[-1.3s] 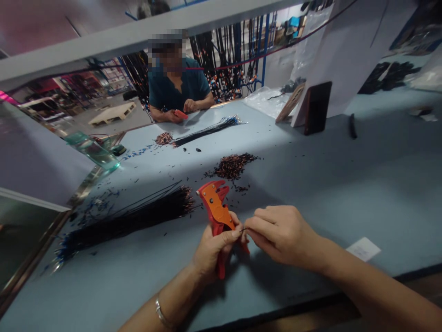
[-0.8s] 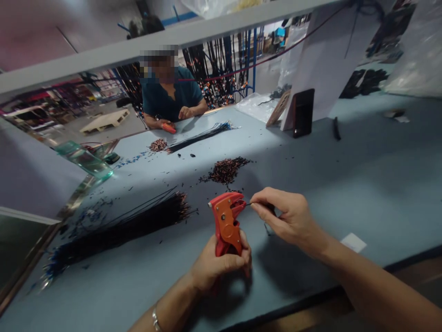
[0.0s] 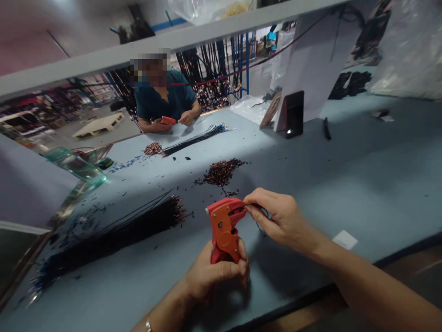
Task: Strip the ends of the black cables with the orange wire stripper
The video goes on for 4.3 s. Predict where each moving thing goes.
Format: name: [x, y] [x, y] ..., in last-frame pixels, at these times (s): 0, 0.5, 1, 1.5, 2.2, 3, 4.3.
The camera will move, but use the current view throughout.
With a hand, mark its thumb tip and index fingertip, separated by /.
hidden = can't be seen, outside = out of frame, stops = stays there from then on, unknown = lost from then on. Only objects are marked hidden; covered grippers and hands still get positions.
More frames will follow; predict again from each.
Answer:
orange and red wire stripper: [225, 237] [225, 238] [225, 239] [222, 237] [215, 232] [221, 229] [220, 230]
short black cable: [261, 210] [262, 211] [262, 213] [260, 211] [257, 204] [251, 222] [234, 225]
left hand: [244, 270]/[244, 259] [242, 264]/[238, 267] [242, 263]/[236, 270] [238, 259]/[230, 267] [231, 260]/[234, 250] [236, 260]/[240, 249] [237, 260]/[240, 259]
right hand: [249, 206]/[244, 210] [251, 206]/[247, 212] [253, 207]/[248, 214] [253, 208]/[245, 212] [252, 201]/[247, 204] [243, 220]/[242, 226] [241, 229]/[234, 233]

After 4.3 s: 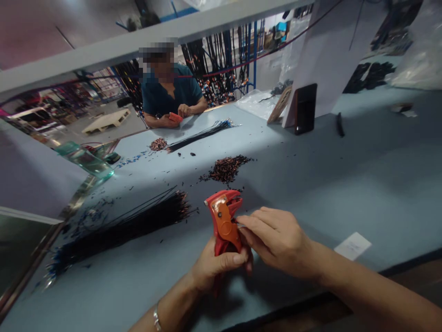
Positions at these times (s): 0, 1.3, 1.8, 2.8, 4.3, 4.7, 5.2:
orange and red wire stripper: [226, 227] [232, 231] [231, 232] [213, 218] [201, 212] [214, 220] [224, 229]
short black cable: [240, 222] [244, 224] [243, 223] [242, 221] [253, 204] [264, 198] [264, 201]
left hand: [244, 258]/[246, 256] [253, 264]/[251, 261] [252, 254]/[244, 262] [231, 238]/[234, 229] [211, 224]/[222, 216] [221, 244]/[238, 236] [229, 260]/[248, 251]
right hand: [248, 227]/[240, 230] [250, 226]/[249, 237] [249, 227]/[251, 242] [246, 222]/[245, 229] [248, 207]/[250, 215] [254, 198]/[251, 201] [254, 200]/[252, 203]

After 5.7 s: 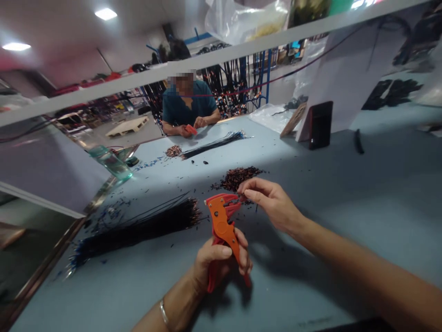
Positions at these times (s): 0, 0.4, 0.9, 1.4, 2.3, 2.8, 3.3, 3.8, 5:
short black cable: [249, 193] [250, 198] [251, 200] [252, 201] [253, 202] [260, 204] [258, 207] [256, 205] [251, 222]
left hand: [229, 253]/[245, 243] [232, 254]/[246, 243] [236, 260]/[247, 246] [239, 263]/[248, 250] [240, 257]/[246, 259] [240, 258]/[242, 262] [241, 258]/[238, 264] [238, 257]/[237, 258] [242, 257]/[245, 255]
right hand: [243, 190]/[240, 191] [243, 199]/[242, 201] [245, 202]/[244, 205] [242, 203]/[244, 206] [243, 203]/[245, 207] [247, 204]/[245, 210] [249, 204]/[245, 211] [246, 201]/[244, 207] [242, 218]/[247, 225]

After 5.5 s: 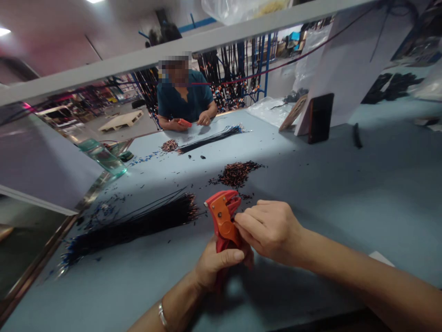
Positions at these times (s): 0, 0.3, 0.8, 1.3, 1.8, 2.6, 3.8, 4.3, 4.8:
orange and red wire stripper: [225, 228] [216, 219] [208, 217] [209, 214] [223, 226] stops
short black cable: [238, 220] [256, 215] [253, 215] [258, 196] [257, 207] [262, 214] [239, 221] stops
left hand: [243, 254]/[246, 254] [233, 241]/[238, 225] [223, 238]/[237, 219] [223, 234]/[234, 219] [240, 250]/[245, 234] [244, 250]/[245, 258] [239, 246]/[238, 259] [240, 246]/[240, 253] [240, 247]/[239, 258]
right hand: [241, 221]/[246, 230] [242, 214]/[246, 221] [237, 219]/[243, 227] [249, 201]/[251, 208] [241, 220]/[251, 230] [241, 235]/[247, 243] [244, 217]/[243, 226] [246, 217]/[248, 230] [245, 219]/[251, 234]

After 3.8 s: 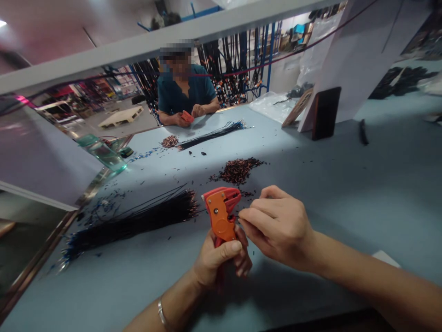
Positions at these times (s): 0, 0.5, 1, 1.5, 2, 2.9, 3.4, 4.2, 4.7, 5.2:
orange and red wire stripper: [222, 225] [223, 225] [224, 226] [223, 225] [224, 224] [215, 216] [212, 213] [205, 211] [211, 211] [211, 209]
short black cable: [240, 219] [241, 218] [239, 218] [239, 219] [239, 219] [253, 218] [243, 211] [251, 201] stops
left hand: [240, 245]/[239, 257] [242, 245]/[241, 252] [242, 245]/[240, 256] [240, 241]/[237, 252] [241, 240]/[242, 245] [235, 235]/[237, 224] [228, 230]/[234, 221] [216, 219]/[225, 213] stops
right hand: [245, 215]/[244, 225] [248, 216]/[250, 228] [247, 217]/[253, 232] [247, 218]/[251, 231] [248, 219]/[250, 231] [242, 210]/[244, 219] [237, 209]/[238, 217] [239, 195]/[242, 200] [238, 198]/[238, 203] [237, 198]/[237, 204]

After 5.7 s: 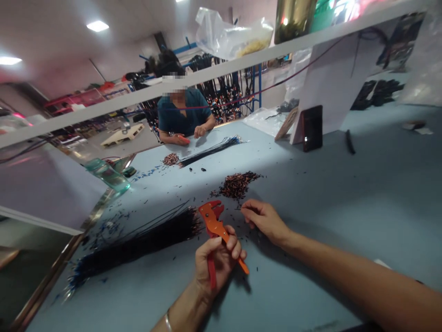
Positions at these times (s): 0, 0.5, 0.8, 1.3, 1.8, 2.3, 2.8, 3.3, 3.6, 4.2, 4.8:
orange and red wire stripper: [215, 226] [214, 227] [213, 226] [215, 227] [221, 228] [224, 229] [229, 235] [227, 237] [226, 240] [226, 246] [226, 247]
short black cable: [250, 211] [249, 209] [268, 188] [257, 210] [245, 214] [247, 203] [250, 206] [248, 208] [245, 209] [246, 212] [246, 213]
left hand: [222, 237]/[232, 231] [221, 237]/[232, 231] [221, 236]/[231, 230] [222, 238]/[233, 232] [231, 245]/[240, 237] [235, 251]/[243, 240] [235, 259]/[248, 248] [237, 265]/[249, 255] [239, 269]/[247, 260] [241, 273]/[247, 267] [240, 276]/[248, 268]
right hand: [240, 210]/[242, 214] [243, 204]/[246, 208] [269, 177]/[273, 181] [245, 208]/[245, 211] [241, 213]/[241, 217] [246, 202]/[246, 206] [247, 205]/[245, 209] [246, 208]/[244, 213] [245, 210]/[244, 214] [246, 211]/[244, 216] [247, 212]/[248, 218]

